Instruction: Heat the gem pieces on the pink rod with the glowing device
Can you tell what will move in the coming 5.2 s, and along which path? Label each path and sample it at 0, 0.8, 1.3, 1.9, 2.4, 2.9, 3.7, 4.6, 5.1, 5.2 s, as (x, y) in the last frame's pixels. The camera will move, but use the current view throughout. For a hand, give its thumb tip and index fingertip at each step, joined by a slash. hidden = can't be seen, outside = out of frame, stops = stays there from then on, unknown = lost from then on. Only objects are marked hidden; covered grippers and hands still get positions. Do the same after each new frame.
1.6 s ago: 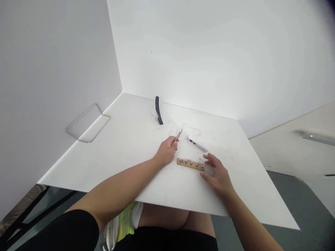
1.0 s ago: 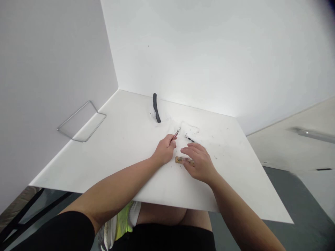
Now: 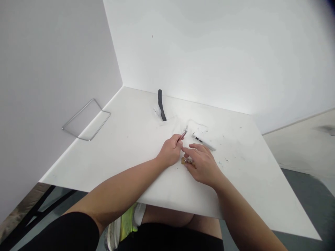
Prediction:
pink metal rod: (182, 137) (179, 135) (185, 140) (185, 151) (186, 155) (188, 156) (186, 155) (192, 159) stops
wooden holder with nail tips: (188, 161) (185, 161) (186, 159) (189, 159) (187, 159) (190, 160) (195, 164) (196, 175) stops
small gem nail tip: hidden hidden hidden hidden hidden hidden (206, 160) (201, 165) stops
left hand: (182, 141)/(184, 140) (178, 139)/(181, 141) (180, 150)/(183, 146) (189, 164)/(185, 158) (188, 163)/(184, 158) (187, 162)/(183, 158) (186, 166)/(182, 157) (199, 169)/(185, 160) stops
right hand: (190, 161)/(182, 151) (190, 159)/(181, 146) (190, 156)/(185, 144) (191, 156)/(190, 139) (190, 157)/(190, 139) (197, 157)/(199, 137) (206, 158)/(213, 140) (203, 167)/(218, 153) stops

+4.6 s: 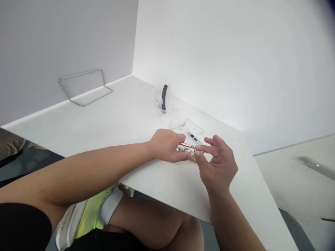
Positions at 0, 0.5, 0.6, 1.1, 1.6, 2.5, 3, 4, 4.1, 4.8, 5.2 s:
pink metal rod: (186, 146) (186, 146) (186, 144) (176, 129) (172, 130) (180, 136) (190, 138) (192, 146) (192, 147) (178, 126) (177, 127)
small gem nail tip: (195, 149) (195, 147) (194, 148) (198, 148) (197, 149) (192, 148) (206, 147) (209, 146) (209, 147) (191, 126) (189, 127)
left hand: (192, 155)/(178, 147) (190, 156)/(177, 147) (190, 155)/(177, 146) (184, 131)/(174, 139) (177, 117)/(183, 129) (183, 129)/(188, 134) (185, 126)/(188, 139) (186, 148)/(190, 149) (185, 151)/(190, 152) (172, 129)/(174, 130) (171, 127)/(173, 129)
right hand: (197, 151)/(215, 135) (196, 149)/(215, 135) (196, 149)/(215, 134) (199, 150)/(219, 135) (197, 152)/(216, 138) (192, 151)/(208, 139) (201, 149)/(223, 138) (206, 147)/(221, 136) (205, 148)/(219, 136) (212, 141)/(217, 135) (198, 143)/(199, 136)

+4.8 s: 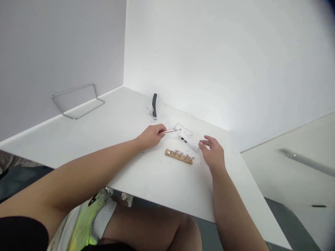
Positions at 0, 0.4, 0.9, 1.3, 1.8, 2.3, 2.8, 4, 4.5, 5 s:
pink metal rod: (168, 131) (167, 132) (169, 130) (174, 135) (172, 131) stops
white handheld UV lamp: (188, 143) (186, 142) (199, 138) (203, 137) (199, 141) (200, 144) (202, 144) stops
small gem nail tip: (180, 130) (178, 131) (178, 128) (186, 134) (183, 130) stops
left hand: (163, 134)/(165, 135) (162, 133)/(164, 134) (163, 132)/(164, 133) (168, 137)/(170, 136) (166, 133)/(170, 131) (167, 133)/(170, 131) (167, 134)/(169, 132) (168, 134)/(170, 131) (167, 134)/(168, 131) (166, 134)/(167, 131)
right hand: (200, 142)/(204, 137) (189, 145)/(189, 138) (198, 140)/(197, 139) (201, 140)/(200, 142) (198, 144)/(194, 141) (204, 141)/(196, 140) (204, 141)/(197, 143) stops

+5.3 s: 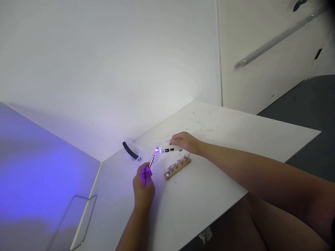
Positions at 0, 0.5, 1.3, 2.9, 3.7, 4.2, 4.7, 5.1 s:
white handheld UV lamp: (171, 149) (171, 146) (170, 138) (165, 143) stops
small gem nail tip: (158, 149) (153, 151) (150, 151) (154, 151) stops
left hand: (147, 168)/(149, 164) (147, 169)/(148, 165) (145, 168)/(148, 166) (142, 165)/(142, 163) (146, 164)/(145, 164) stops
right hand: (171, 142)/(172, 148) (177, 144)/(171, 143) (175, 142)/(172, 136) (164, 140)/(165, 139) stops

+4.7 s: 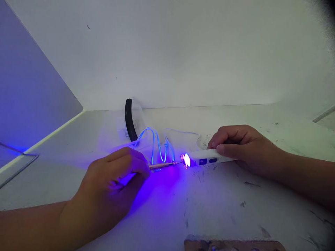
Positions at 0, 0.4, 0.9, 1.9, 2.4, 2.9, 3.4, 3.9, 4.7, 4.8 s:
left hand: (142, 169)/(146, 177) (141, 170)/(144, 178) (142, 172)/(145, 174) (140, 170)/(146, 171) (140, 171)/(145, 170) (142, 169)/(146, 171) (144, 171)/(146, 167) (141, 171)/(143, 170) stops

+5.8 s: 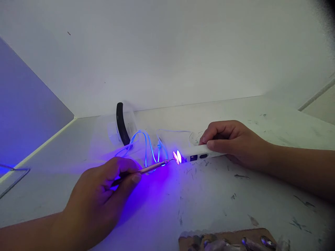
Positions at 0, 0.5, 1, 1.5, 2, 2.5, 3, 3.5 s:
left hand: (137, 172)/(138, 171) (136, 173)/(138, 166) (135, 172)/(136, 167) (132, 175)/(140, 174) (134, 171)/(141, 172) (130, 175)/(138, 173) (129, 172)/(134, 168) (129, 172)/(133, 170)

